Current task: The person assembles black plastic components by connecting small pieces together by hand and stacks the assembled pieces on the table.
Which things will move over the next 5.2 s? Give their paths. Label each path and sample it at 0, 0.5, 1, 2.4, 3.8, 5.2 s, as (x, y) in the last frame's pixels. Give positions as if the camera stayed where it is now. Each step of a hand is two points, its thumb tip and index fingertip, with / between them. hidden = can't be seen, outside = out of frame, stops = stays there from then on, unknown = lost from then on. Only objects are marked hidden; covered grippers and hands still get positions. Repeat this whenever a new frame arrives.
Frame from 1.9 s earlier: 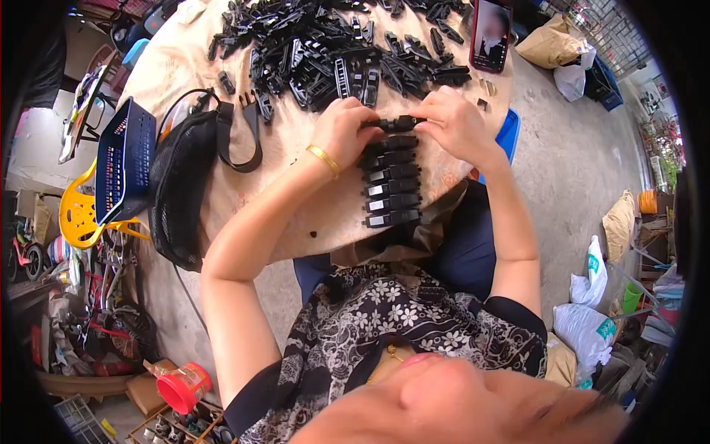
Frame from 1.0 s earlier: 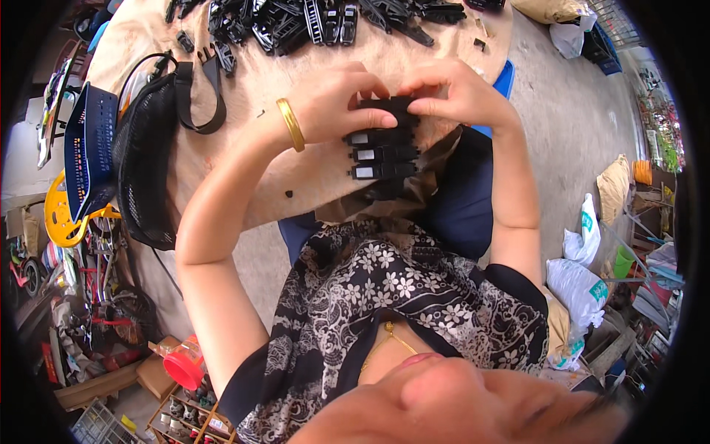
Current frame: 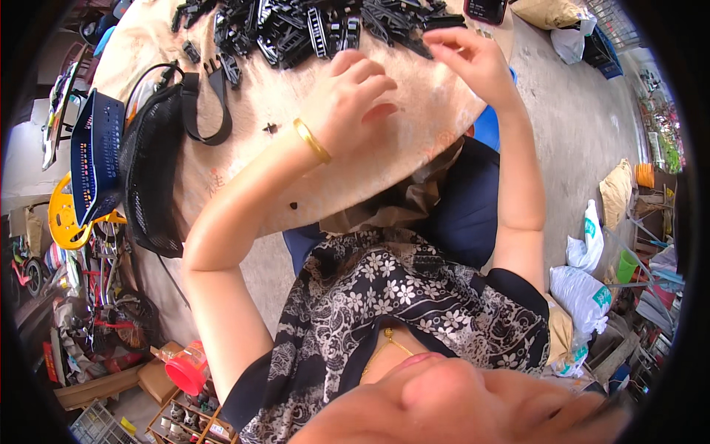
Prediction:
black plastic clip: hidden hidden (349, 80) (394, 154) stops
black plastic clip: hidden hidden hidden hidden (371, 92) (389, 142)
left hand: (390, 103)/(396, 84) (347, 69)/(362, 46) (336, 94)/(332, 81) (364, 105)/(354, 76) (351, 102)/(343, 85) (347, 91)/(365, 71)
right hand: (430, 57)/(418, 44) (400, 28)/(396, 20) (398, 99)/(390, 83) (403, 75)/(396, 65) (406, 96)/(393, 78) (401, 79)/(385, 58)

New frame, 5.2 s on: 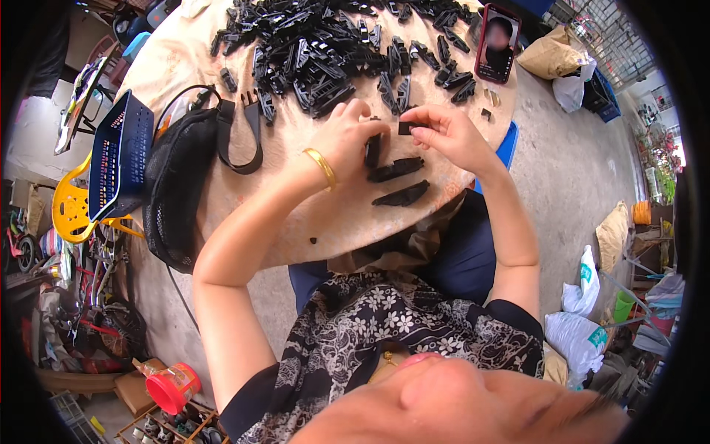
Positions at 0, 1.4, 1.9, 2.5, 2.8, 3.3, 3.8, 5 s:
black plastic clip: (373, 149) (394, 178) stops
black plastic clip: hidden (410, 125) (393, 134) (385, 131) (387, 133) (390, 139) (398, 163) (398, 163)
black plastic clip: hidden (398, 103) (398, 103) (398, 103) (398, 103) (398, 103) (397, 105) (380, 134)
left hand: (364, 140)/(381, 124) (383, 155)/(383, 140) (384, 138)/(378, 125) (381, 138)/(377, 125) (370, 139)/(367, 126) (375, 149)/(372, 136) (387, 126)/(384, 104) (365, 139)/(367, 124)
right hand: (412, 134)/(400, 114) (415, 134)/(411, 118) (425, 49)/(415, 38) (402, 129)/(413, 116) (414, 138)/(419, 131) (399, 143)/(398, 129) (410, 79)/(402, 66) (394, 126)/(375, 113)

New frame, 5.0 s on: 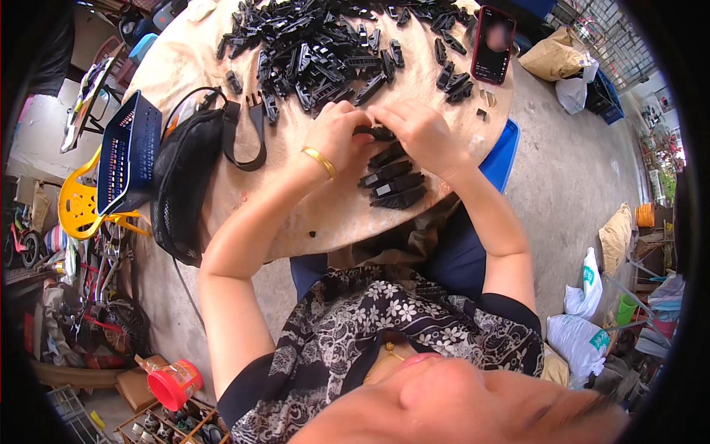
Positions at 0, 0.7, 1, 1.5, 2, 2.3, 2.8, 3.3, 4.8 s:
black plastic clip: (377, 132) (375, 134) (377, 137) (387, 161) stops
black plastic clip: hidden hidden hidden (376, 118) (373, 120) (376, 125) (384, 126) (384, 131) (389, 151)
black plastic clip: hidden hidden hidden hidden (374, 96) (374, 96) (374, 96) (374, 96) (381, 122)
right hand: (393, 126)/(374, 113) (403, 135)/(394, 122) (391, 140)/(384, 126) (389, 123)/(383, 103) (393, 72)/(376, 69) (406, 91)/(407, 84) (397, 130)/(390, 120) (400, 137)/(393, 122) (403, 110)/(392, 103)

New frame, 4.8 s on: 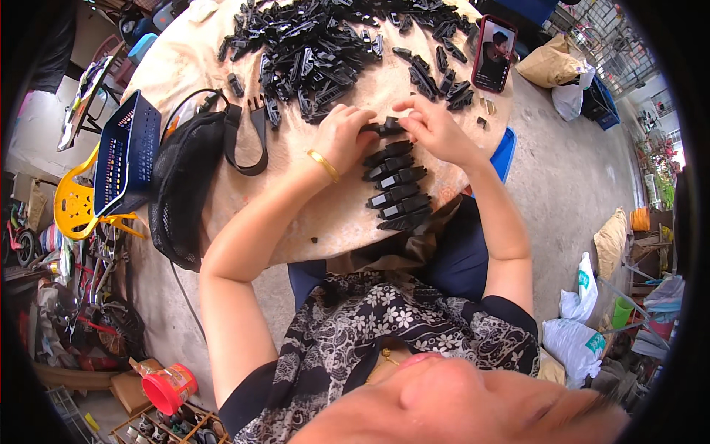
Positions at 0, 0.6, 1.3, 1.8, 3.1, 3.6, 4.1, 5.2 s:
black plastic clip: (384, 128) (388, 125) (399, 150) stops
black plastic clip: hidden hidden hidden (384, 123) (398, 133) (404, 134) (416, 143) (385, 131)
left hand: (370, 134)/(374, 121) (368, 132)/(368, 124) (336, 101)/(329, 87) (366, 134)/(383, 123) (388, 143)/(398, 125) (389, 143)/(398, 127) (398, 153)/(408, 136) (377, 140)/(378, 125)
right hand: (404, 116)/(393, 109) (407, 130)/(403, 117) (410, 103)/(414, 93) (413, 124)/(406, 113) (366, 77)/(360, 58) (400, 16)/(400, 14) (353, 17)/(363, 4) (417, 115)/(410, 104)

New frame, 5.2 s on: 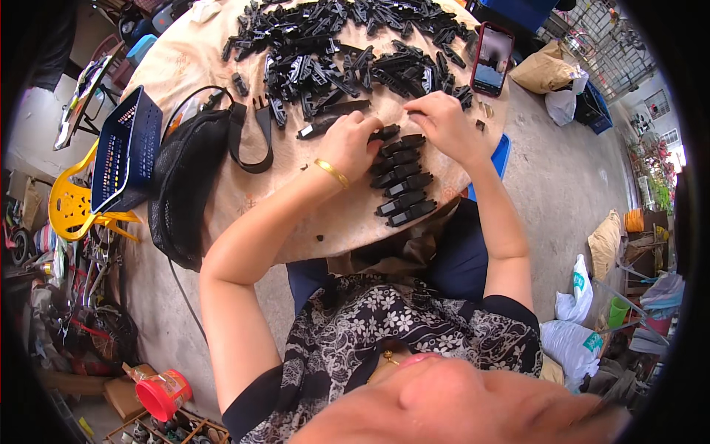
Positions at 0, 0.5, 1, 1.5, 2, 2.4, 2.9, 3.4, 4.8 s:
black plastic clip: (384, 133) (375, 132) (368, 132) (386, 143) (387, 141) (385, 140) (389, 146) stops
black plastic clip: hidden hidden hidden (301, 133) (301, 133) (301, 133) (301, 133) (338, 135) hidden
left hand: (376, 142)/(377, 128) (370, 137)/(370, 119) (351, 134)/(359, 115) (367, 150)/(365, 136) (368, 151)/(364, 139) (370, 150)/(366, 137) (376, 159)/(372, 146) (329, 142)/(322, 133) (352, 121)/(345, 109)
right hand: (416, 118)/(409, 107) (432, 155)/(426, 128) (412, 134)/(407, 115) (409, 145)/(404, 130) (410, 140)/(403, 126) (403, 142)/(398, 130) (401, 142)/(397, 130) (426, 128)/(421, 115) (394, 89)/(388, 81)

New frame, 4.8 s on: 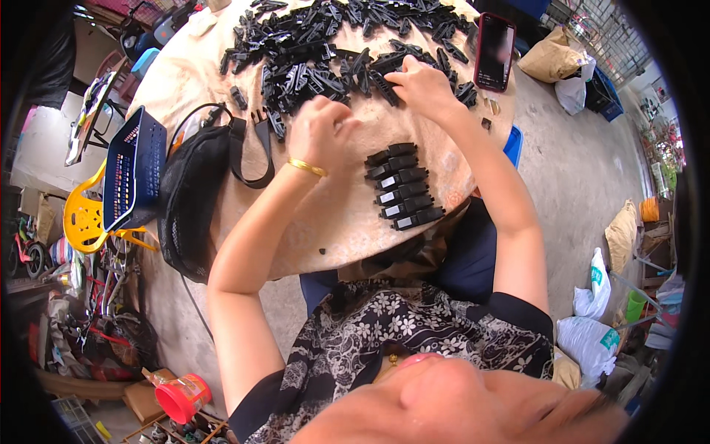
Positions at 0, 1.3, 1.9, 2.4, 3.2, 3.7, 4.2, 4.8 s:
black plastic clip: (402, 179) (402, 179) (402, 179) (402, 179) (398, 195) (398, 229) hidden hidden
black plastic clip: (393, 166) (393, 166) (393, 166) (393, 166) (396, 177) (399, 204) hidden hidden
black plastic clip: (392, 154) (392, 154) (392, 154) (392, 154) (390, 167) (399, 194) hidden hidden
black plastic clip: hidden (385, 133) (391, 162) (391, 162) (385, 155) (398, 179) (412, 205) hidden
brown woven sack: (405, 258) (405, 258) (405, 258) (405, 258) (405, 258) (405, 258) (386, 242) (406, 234)
left hand: (354, 127)/(347, 115) (364, 142)/(360, 131) (338, 118)/(328, 108) (344, 121)/(346, 109) (362, 109)/(355, 92) (431, 283)/(430, 271) (402, 275)/(404, 273) (378, 269)/(384, 268)
right hand: (397, 90)/(391, 82) (406, 132)/(399, 119) (399, 140)/(392, 132) (394, 75)/(392, 57) (394, 196)/(383, 156) (389, 220)/(391, 187) (399, 242)/(405, 224) (438, 263)/(439, 259)

